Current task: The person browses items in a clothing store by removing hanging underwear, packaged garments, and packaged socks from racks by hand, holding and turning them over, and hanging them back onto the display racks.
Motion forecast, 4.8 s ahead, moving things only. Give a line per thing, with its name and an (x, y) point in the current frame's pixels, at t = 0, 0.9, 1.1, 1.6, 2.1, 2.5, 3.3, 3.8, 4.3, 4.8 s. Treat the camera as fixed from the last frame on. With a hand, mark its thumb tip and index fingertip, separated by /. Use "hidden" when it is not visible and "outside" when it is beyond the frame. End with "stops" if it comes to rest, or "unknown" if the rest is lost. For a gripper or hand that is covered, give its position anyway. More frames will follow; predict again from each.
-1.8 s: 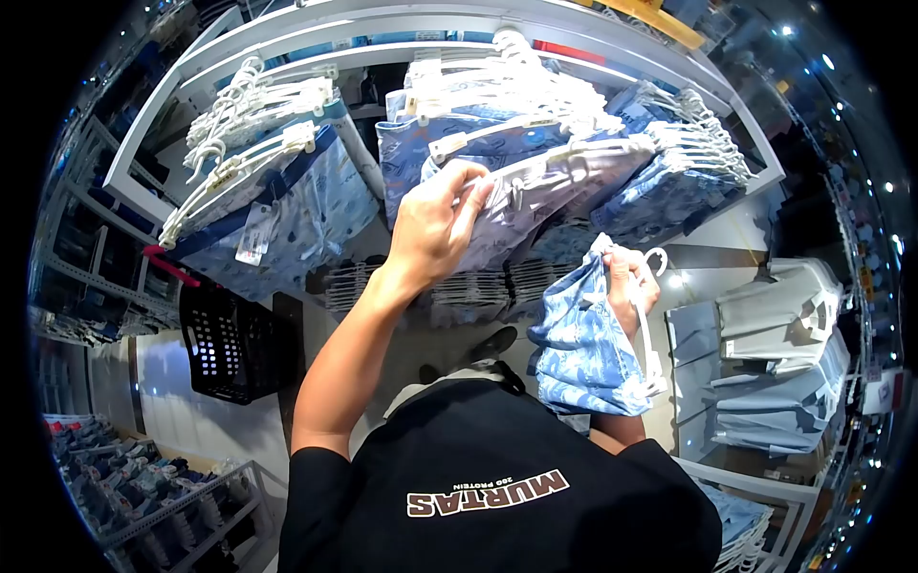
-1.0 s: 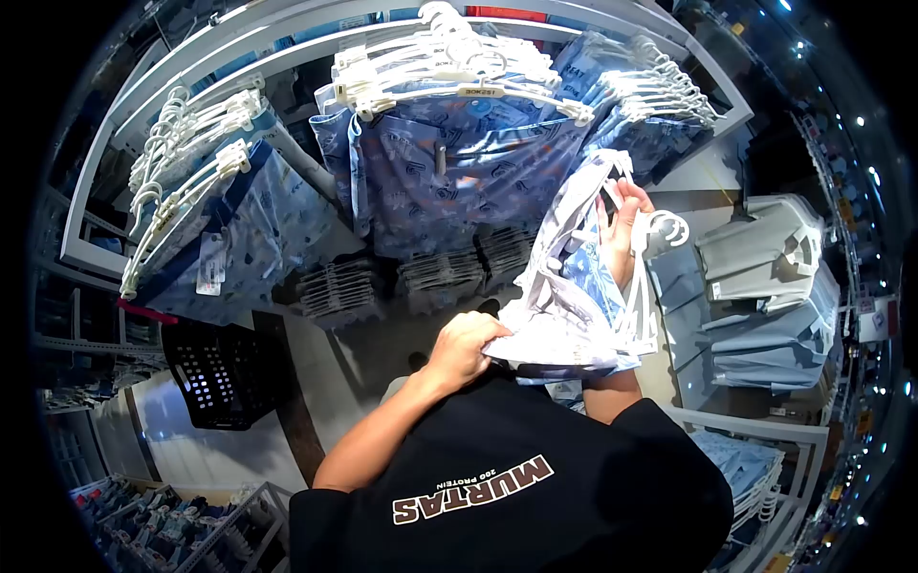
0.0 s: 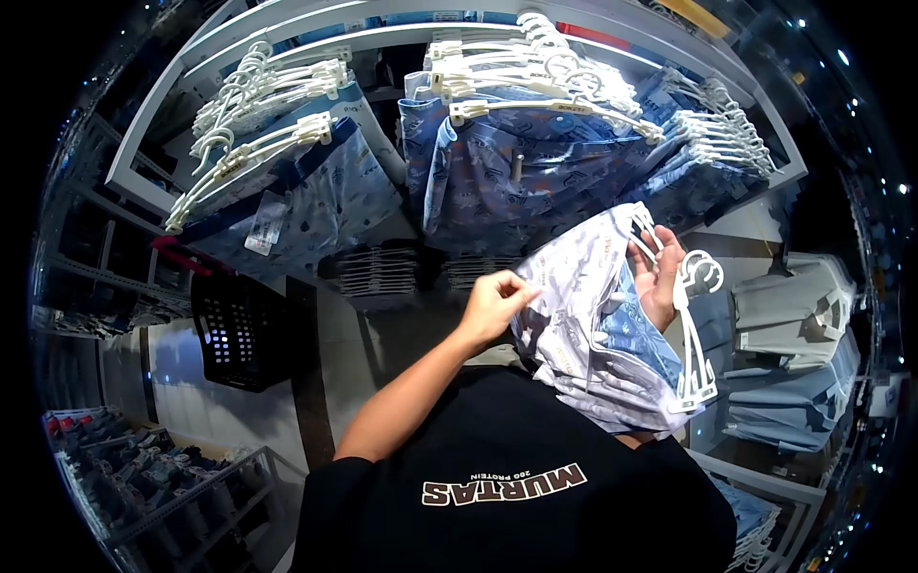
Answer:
blue camouflage boxers on hanger: (634, 329) hidden hidden hidden hidden (578, 218) (531, 191) (520, 182) (487, 174) (487, 174)
pale lavender patterned boxers on hanger: (577, 315) (589, 326) (586, 360) hidden hidden hidden hidden hidden hidden hidden
blue leaf-print boxers on hanger: (531, 175) (575, 251) (571, 296) (600, 313) (588, 312) (532, 215) hidden hidden hidden hidden
light blue boxers with navy waistband: (301, 208) (301, 208) (301, 208) (301, 208) (301, 208) (301, 208) (301, 208) (301, 208) (301, 208) (292, 225)
left hand: (535, 291)/(530, 296) (565, 246)/(553, 233) (599, 365)/(590, 316) (547, 306)/(540, 308) (529, 306)/(535, 300) (461, 225)/(474, 221) (487, 152)/(453, 117) (464, 225)/(450, 199) (327, 280)/(324, 277) (240, 255)/(239, 253)
right hand: (674, 250)/(661, 251) (637, 244)/(676, 222) (622, 245)/(647, 240) (685, 246)/(670, 233) (667, 231)/(659, 223) (595, 125)/(627, 120) (585, 133)/(588, 119) (586, 131)/(586, 110) (455, 291)/(451, 280) (272, 170)/(266, 143)

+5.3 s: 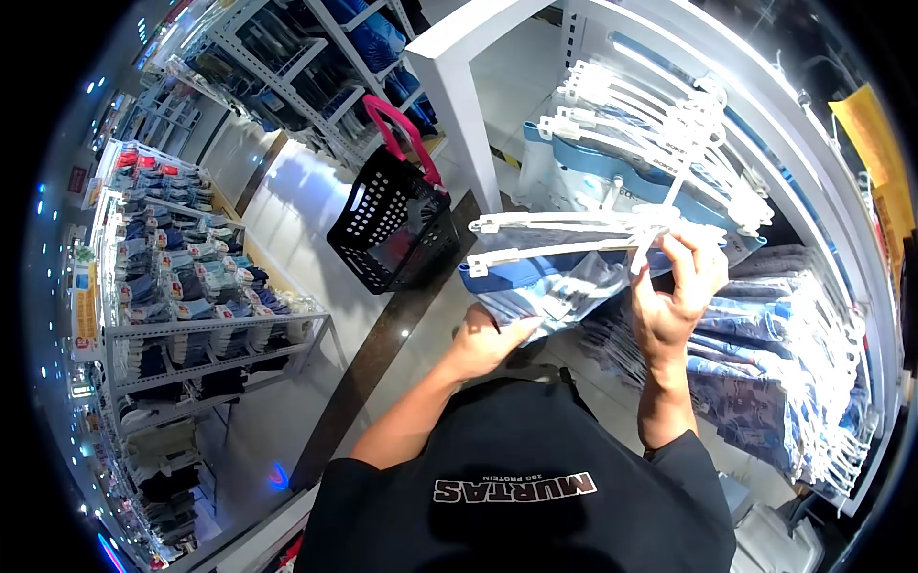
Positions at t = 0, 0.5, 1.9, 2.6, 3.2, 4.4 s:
light blue boxers with navy waistband: (552, 284) (586, 341) (584, 412) (573, 421) (580, 508) (606, 502)
white patterned boxers on hanger: hidden (560, 255) (600, 264) (615, 347) (631, 441) (636, 417)
left hand: (535, 322)/(534, 309) (500, 377)/(522, 351) (539, 198)/(518, 149) (544, 360)/(545, 350) (543, 455)/(557, 459) (586, 393)/(595, 381)
right hand: (641, 256)/(656, 239) (695, 323)/(712, 316) (668, 375)/(685, 375) (669, 388)/(714, 386) (710, 425)/(713, 401) (718, 390)/(714, 361)

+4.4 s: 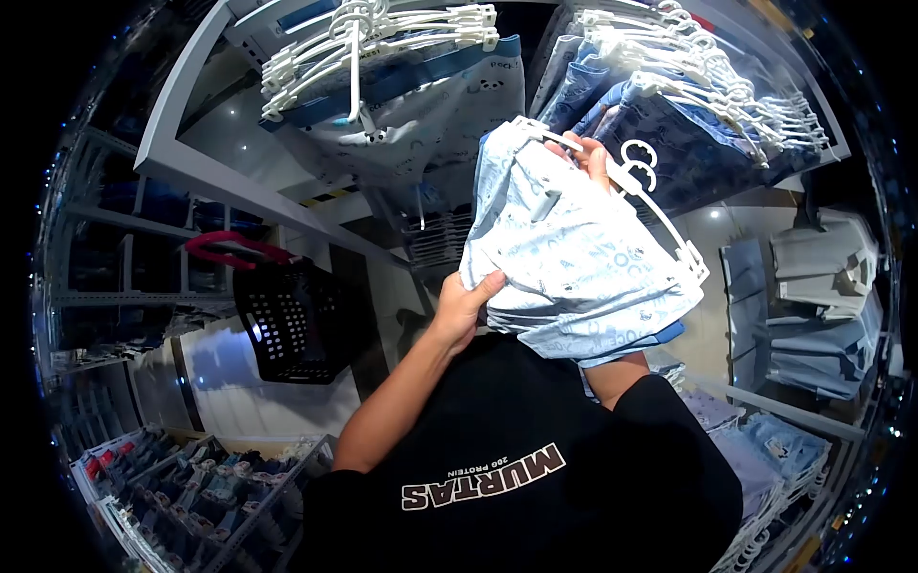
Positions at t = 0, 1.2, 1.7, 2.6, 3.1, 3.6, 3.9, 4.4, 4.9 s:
light blue boxers with navy waistband: (638, 344) (393, 201) (420, 177) (419, 169) (419, 169) (419, 169) (419, 169) (419, 169) hidden
white patterned boxers on hanger: (574, 251) (351, 159) (369, 123) hidden hidden hidden hidden hidden hidden
left hand: (499, 271)/(506, 258) (291, 186)/(272, 176) (294, 131)/(278, 118) (383, 391)/(386, 403) (364, 344)/(367, 355) (362, 428)/(363, 429) (345, 438)/(351, 435) (314, 462)/(317, 458) (262, 525)/(266, 520)
right hand: (602, 153)/(573, 138) (388, 102)/(382, 81) (387, 91)/(382, 59) (556, 351)/(563, 358) (482, 261)/(484, 261) (476, 304)/(480, 310) (458, 321)/(459, 327) (316, 362)/(318, 359) (307, 385)/(310, 381)

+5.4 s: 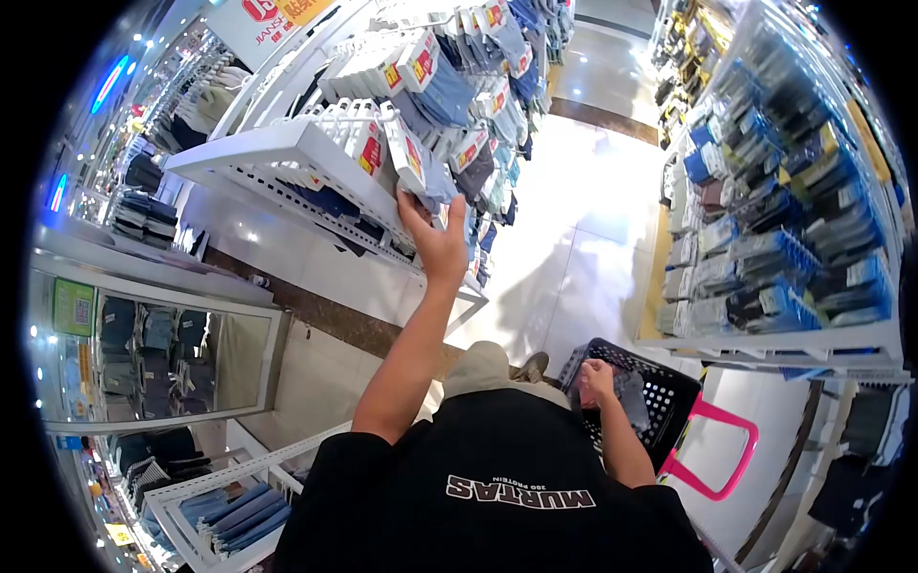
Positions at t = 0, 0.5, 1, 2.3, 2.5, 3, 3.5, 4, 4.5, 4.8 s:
lavender-gray underwear pack: (426, 169) (440, 178) (445, 169) (551, 160) (553, 158) (558, 158) (552, 149) (476, 139) (400, 157) (399, 152)
left hand: (459, 200)/(413, 183) (428, 201)/(423, 193) (449, 196)/(437, 179) (556, 138)/(540, 135) (561, 147)/(542, 143) (540, 145)/(537, 149) (556, 135)/(539, 141) (458, 133)/(433, 144) (459, 190)/(432, 190) (452, 198)/(436, 199)
right hand: (584, 364)/(584, 362) (559, 243)/(559, 241) (427, 130)/(422, 122) (551, 132)/(535, 146) (556, 126)/(537, 150) (561, 135)/(548, 147) (572, 154)/(548, 126) (481, 106)/(471, 109) (423, 129)/(412, 122) (514, 172)/(502, 166)

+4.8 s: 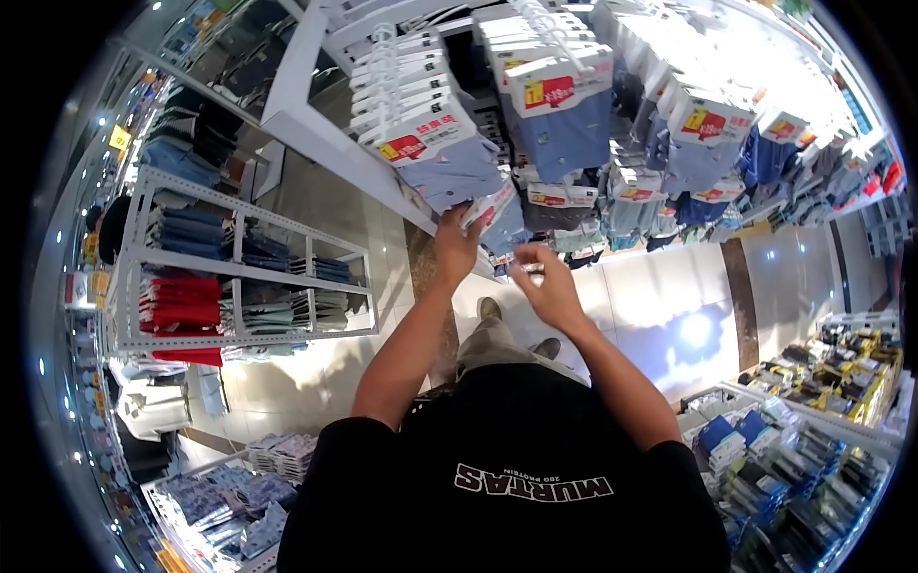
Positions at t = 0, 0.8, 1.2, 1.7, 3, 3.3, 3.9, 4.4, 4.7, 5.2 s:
light blue underwear pack: (495, 218) (569, 302) (562, 308) (566, 307) (487, 239) (491, 217) stops
dark gray underwear pack: (559, 205) (559, 205) (559, 205) (559, 205) (559, 205) (559, 205) (577, 264) (575, 321) (568, 312) (568, 318)
left hand: (477, 221)/(467, 206) (556, 314)/(565, 313) (555, 289)/(564, 295) (549, 285)/(567, 293) (460, 230)/(460, 227) (460, 249)/(456, 244) (520, 293)/(520, 290) (561, 316)/(564, 320) (542, 300)/(562, 310) (547, 320)/(559, 317)
right hand: (515, 272)/(520, 253) (602, 277)/(590, 270) (593, 308)/(604, 282) (599, 305)/(588, 308) (576, 264)/(584, 250) (581, 204)/(609, 184) (594, 255)/(592, 251) (595, 312)/(608, 290) (557, 335)/(570, 305) (589, 309)/(576, 311)

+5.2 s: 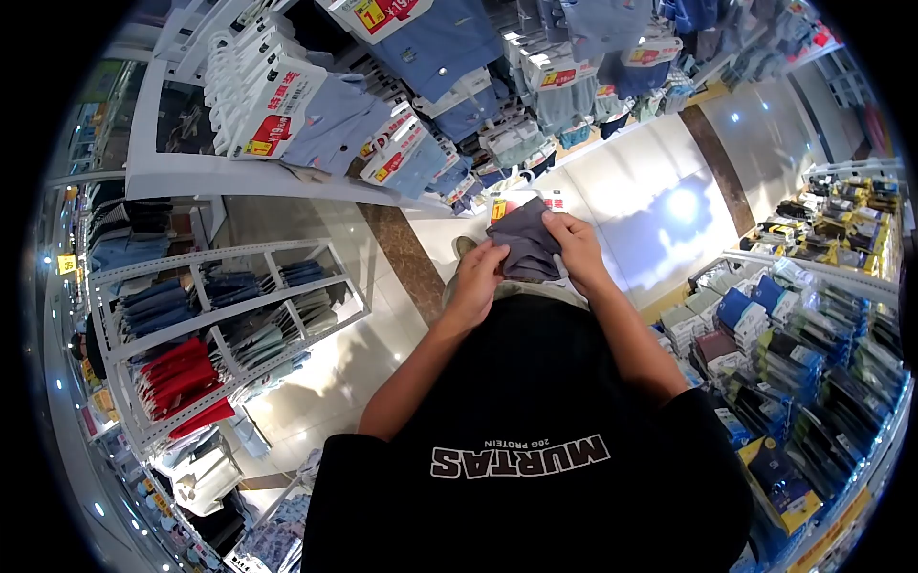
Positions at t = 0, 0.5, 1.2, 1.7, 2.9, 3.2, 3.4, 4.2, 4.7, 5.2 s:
dark gray underwear pack: (525, 233) (524, 230) (499, 139) (506, 137) (474, 112) stops
steel blue underwear pack: (423, 36) (423, 36) (423, 36) (423, 36) (423, 36) (404, 39) (413, 32) (550, 172) (532, 203) (533, 215)
left hand: (502, 244)/(515, 236) (484, 224)/(496, 220) (489, 241)/(496, 243) (485, 251)/(493, 254) (494, 249)/(500, 250) (483, 245)/(490, 246) (466, 228)/(473, 227) (532, 222)/(538, 212) (513, 217)/(532, 216) (502, 219)/(518, 218)
right hand: (546, 217)/(533, 223) (539, 219)/(533, 215) (508, 127)/(504, 106) (517, 124)/(515, 113) outside outside outside (610, 128)/(599, 107) (536, 235)/(536, 203) (591, 185)/(564, 184)

